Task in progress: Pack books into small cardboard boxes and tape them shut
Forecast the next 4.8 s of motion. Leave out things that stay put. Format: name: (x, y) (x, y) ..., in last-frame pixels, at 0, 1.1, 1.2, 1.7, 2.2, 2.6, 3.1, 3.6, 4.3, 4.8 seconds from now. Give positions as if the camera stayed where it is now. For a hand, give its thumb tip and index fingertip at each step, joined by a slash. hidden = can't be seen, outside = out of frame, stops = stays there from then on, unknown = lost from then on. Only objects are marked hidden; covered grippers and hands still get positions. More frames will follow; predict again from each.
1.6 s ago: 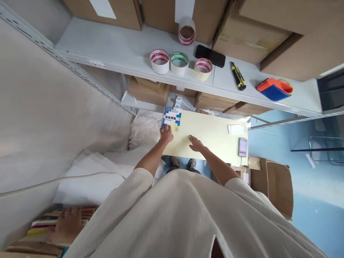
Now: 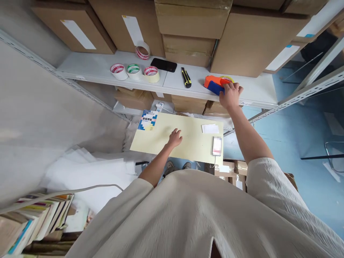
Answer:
orange and blue tape dispenser: (218, 85) (202, 143) stops
white foam sheet: hidden hidden hidden hidden (114, 180) (114, 181) (110, 176) (115, 170) (154, 142) (167, 141)
left hand: (181, 137)/(181, 131) (177, 148)/(178, 143) (176, 148)/(176, 143) (152, 154)/(151, 148) (121, 180)/(120, 174) (111, 188)/(110, 182) (105, 187)/(104, 181) (109, 184)/(107, 177) (145, 155)/(146, 147) (158, 153)/(159, 146)
right hand: (220, 90)/(220, 83) (198, 149)/(199, 145) (197, 148)/(199, 144) (170, 144)/(169, 142) (136, 162)/(136, 161) (126, 164)/(128, 162) (118, 161)/(119, 159) (126, 155)/(127, 152) (168, 140)/(170, 138) (182, 136)/(181, 135)

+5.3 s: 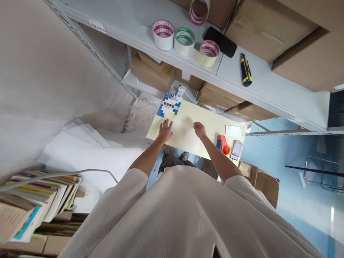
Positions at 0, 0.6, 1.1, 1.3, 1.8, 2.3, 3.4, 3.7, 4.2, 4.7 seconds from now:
blue and white book: (169, 106) (169, 106) (169, 105) (169, 105) (191, 107) (185, 128) stops
left hand: (173, 134)/(173, 122) (172, 135)/(173, 120) (171, 135)/(172, 121) (171, 134)/(172, 121) (173, 127)/(171, 116) (177, 136)/(178, 127) (178, 140)/(179, 128) (178, 140)/(179, 128) (181, 137)/(187, 131) (186, 140)/(189, 133)

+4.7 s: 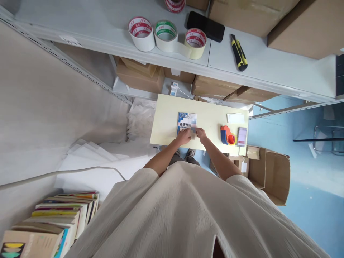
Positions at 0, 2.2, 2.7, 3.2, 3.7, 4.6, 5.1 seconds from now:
blue and white book: (187, 123) (167, 117) (165, 109) (170, 113) stops
white foam sheet: (187, 125) (168, 117) (166, 109) (170, 113) stops
left hand: (189, 137)/(191, 130) (166, 133)/(163, 121) (164, 126)/(163, 116) (167, 135)/(164, 124) (169, 159)/(163, 149) (138, 228)/(126, 223) (123, 257)/outside

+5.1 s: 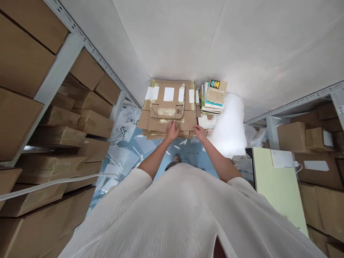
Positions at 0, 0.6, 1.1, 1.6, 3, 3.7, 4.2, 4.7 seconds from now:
small cardboard box with white labels: (168, 100) (168, 99) (168, 100) (168, 98) (168, 73) (260, 119) (303, 183) (316, 201)
left hand: (179, 128)/(178, 123) (173, 117)/(170, 117) (168, 115)/(166, 116) (169, 113)/(167, 115) (164, 97)/(162, 101) (239, 120)/(239, 119) (281, 162)/(283, 161) (327, 185)/(318, 177)
right hand: (194, 129)/(193, 128) (193, 127)/(192, 125) (180, 120)/(180, 117) (180, 116)/(180, 115) (192, 107)/(192, 105) (270, 144)/(272, 141) (315, 205)/(319, 207) (314, 220)/(313, 225)

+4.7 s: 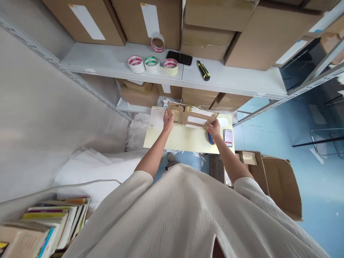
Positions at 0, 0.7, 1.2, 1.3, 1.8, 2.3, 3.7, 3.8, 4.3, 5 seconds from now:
small cardboard box with white labels: (192, 117) (191, 119) (190, 118) (190, 118) (191, 119) (192, 119) (192, 128) (191, 128) (186, 126) (186, 126)
left hand: (176, 111)/(173, 107) (180, 112)/(178, 108) (177, 111)/(178, 110) (179, 114)/(179, 111) (182, 117)/(179, 109) (183, 117)/(181, 107) (183, 127)/(183, 118) (182, 126)/(182, 118) (189, 129)/(191, 121) (190, 128)/(192, 122)
right hand: (207, 122)/(211, 121) (198, 123)/(203, 117) (199, 121)/(199, 117) (200, 120)/(200, 117) (199, 118)/(208, 108) (199, 119)/(202, 116) (200, 129)/(201, 120) (200, 129)/(200, 120) (203, 128)/(205, 124) (216, 135)/(215, 136)

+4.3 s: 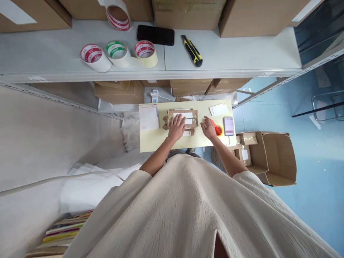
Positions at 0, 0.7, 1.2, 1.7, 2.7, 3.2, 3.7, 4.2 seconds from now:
orange and blue tape dispenser: (216, 128) (214, 126) (196, 113) (194, 115) (183, 119) (174, 120) (170, 120) (170, 120)
left hand: (186, 127)/(187, 117) (187, 126)/(187, 118) (187, 126)/(188, 118) (184, 111)/(183, 107) (170, 116)/(162, 111) unknown
right hand: (201, 123)/(203, 117) (216, 127)/(215, 128) (202, 121)/(204, 113) (201, 121)/(202, 113) (197, 123)/(194, 115) (192, 122)/(189, 115) stops

